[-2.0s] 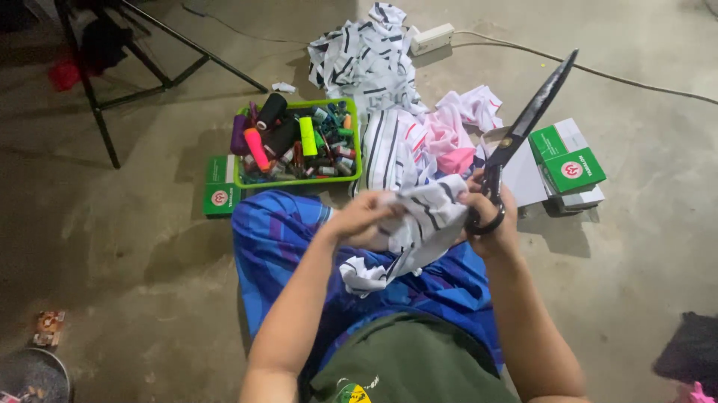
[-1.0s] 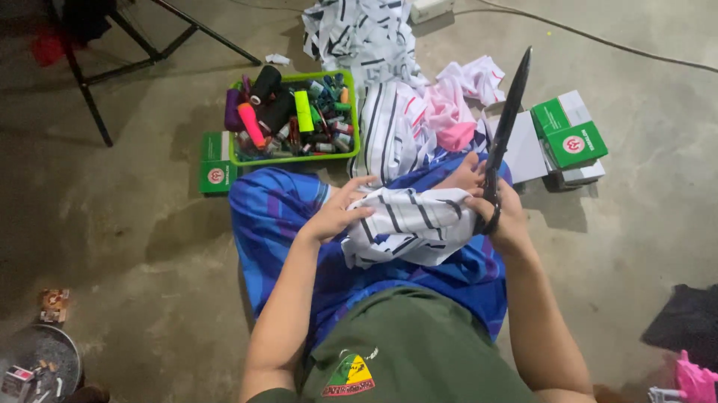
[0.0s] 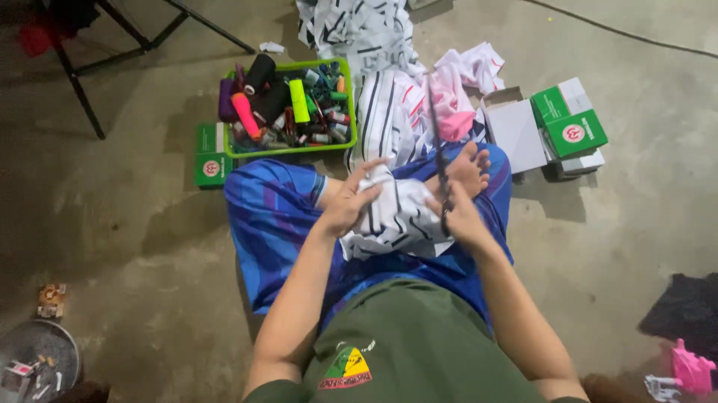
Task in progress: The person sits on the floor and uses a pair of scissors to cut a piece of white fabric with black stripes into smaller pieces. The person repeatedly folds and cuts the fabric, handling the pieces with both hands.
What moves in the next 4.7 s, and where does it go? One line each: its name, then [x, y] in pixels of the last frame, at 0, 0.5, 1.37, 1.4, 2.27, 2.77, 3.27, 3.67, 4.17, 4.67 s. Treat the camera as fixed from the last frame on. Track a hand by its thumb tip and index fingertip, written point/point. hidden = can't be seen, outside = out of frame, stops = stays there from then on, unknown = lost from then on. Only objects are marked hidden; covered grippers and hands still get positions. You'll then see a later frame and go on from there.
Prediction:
large black scissors: [440, 162] [453, 165] [444, 181] [444, 181] [450, 196] [455, 206] [536, 63] [439, 203] [405, 204] [404, 218]
white fabric piece with black stripes: [395, 218] [399, 226] [396, 215] [396, 215] [540, 125] [409, 252] [434, 110] [414, 173] [424, 175] [428, 181]
left hand: [382, 193]/[386, 165] [391, 230]/[387, 212] [384, 222]/[378, 221] [383, 218]/[376, 218] outside [363, 263]/[373, 269] [379, 137]/[387, 104] [353, 147]/[357, 126] [352, 124]/[349, 95] [364, 137]/[358, 84]
right hand: [425, 201]/[436, 192] [434, 210]/[440, 187] [435, 226]/[456, 213] [433, 226]/[456, 213] unknown

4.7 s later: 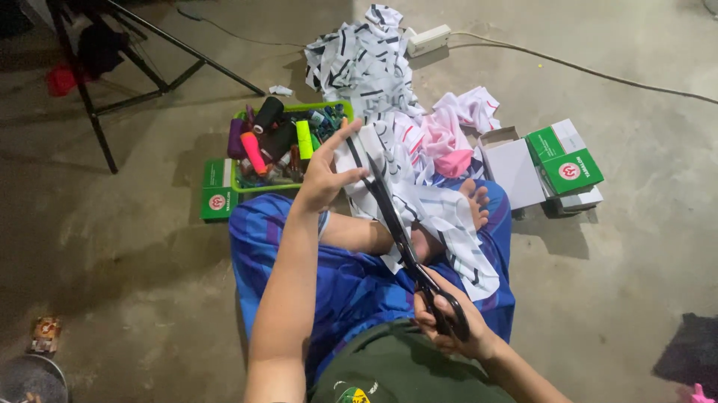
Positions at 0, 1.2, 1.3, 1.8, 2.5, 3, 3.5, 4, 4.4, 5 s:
left hand: [367, 173]/[361, 124] [372, 181]/[368, 128] [371, 181]/[366, 129] [374, 185]/[367, 130] [377, 192]/[366, 133] [373, 184]/[368, 135] [375, 189]/[364, 130] [377, 190]/[366, 129] [376, 185]/[366, 128] [380, 190]/[366, 127]
right hand: [437, 296]/[403, 267] [419, 307]/[402, 262] [420, 308]/[401, 262] [421, 308]/[401, 264] stops

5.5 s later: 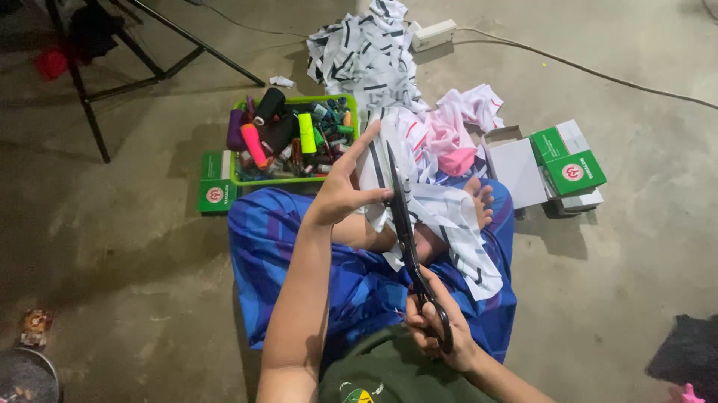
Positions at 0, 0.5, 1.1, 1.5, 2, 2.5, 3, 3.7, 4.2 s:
left hand: [392, 193]/[378, 126] [383, 173]/[382, 130] [389, 195]/[378, 127] [386, 187]/[377, 129] [384, 175]/[379, 129] [388, 186]/[380, 130] [388, 191]/[377, 131] [361, 163]/[356, 161] [369, 171]/[375, 162]

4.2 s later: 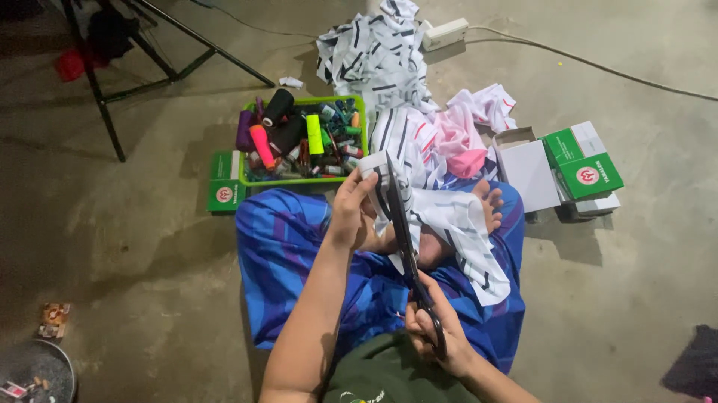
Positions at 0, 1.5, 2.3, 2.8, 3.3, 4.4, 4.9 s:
large black scissors: [407, 255] [409, 251] [449, 234] [438, 250] [441, 262] stops
narrow white strip with black stripe: hidden hidden [367, 224] [386, 233] [358, 166] [381, 248] [401, 290]
left hand: [375, 176]/[381, 167] [383, 191]/[394, 175] [369, 229]/[365, 204] [387, 232]/[409, 228] [302, 92]/[306, 55] [412, 263]/[421, 251] [384, 241]/[394, 233]
right hand: [420, 316]/[407, 273] [415, 308]/[412, 267] [442, 277]/[457, 242] [437, 297]/[441, 257] [386, 271]/[380, 267] [417, 271]/[420, 211] [420, 293]/[399, 285]

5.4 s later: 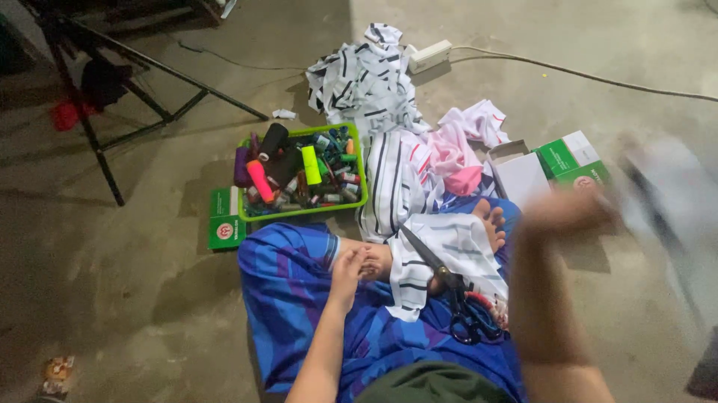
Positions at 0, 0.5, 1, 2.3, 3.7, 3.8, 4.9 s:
large black scissors: [449, 280] [449, 280] [449, 280] [449, 280] [432, 257] [441, 254] [484, 257]
white fabric piece with black stripes: [449, 252] [449, 252] [449, 252] [449, 252] [437, 252] [437, 260] [475, 382]
narrow white strip with black stripe: [668, 213] [383, 187] [389, 181] [379, 147] hidden hidden hidden
left hand: [364, 250]/[370, 250] [377, 253]/[377, 255] [377, 220]/[377, 217] [368, 216]/[370, 211] [412, 250]/[406, 250] [404, 246]/[407, 239] [372, 334]/[369, 325]
right hand: [614, 216]/[622, 209] [397, 228]/[389, 208] [395, 176]/[393, 159] [372, 152]/[375, 148] [430, 269]/[438, 254] [437, 266]/[440, 249] [465, 259]/[474, 249]

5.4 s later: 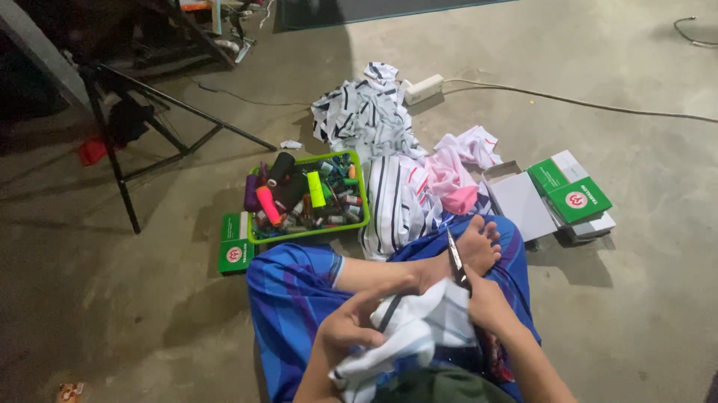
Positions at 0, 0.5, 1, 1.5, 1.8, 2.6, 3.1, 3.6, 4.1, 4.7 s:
large black scissors: [462, 278] [446, 302] [446, 302] [446, 302] [446, 302] [446, 302] [446, 302] [446, 302] hidden hidden
white fabric piece with black stripes: [409, 330] [385, 329] [388, 307] [389, 269] [393, 248] [394, 185] [377, 256] [397, 268] [446, 272] [425, 258]
left hand: [380, 344]/[408, 285] [401, 284]/[409, 275] [377, 288]/[387, 278] [348, 260]/[348, 260] [342, 243]/[338, 239] [312, 207]/[310, 201] [388, 299]/[387, 296] [358, 293]/[353, 278] [473, 389]/[486, 381] [377, 207]/[379, 209]
right hand: [453, 293]/[452, 276] [400, 381]/[393, 350] [424, 331]/[425, 331] [454, 275]/[438, 246] [453, 252]/[442, 230] [476, 163]/[463, 149] [430, 269]/[429, 245] [429, 284]/[427, 282] [442, 192]/[445, 194] [419, 245]/[427, 185]

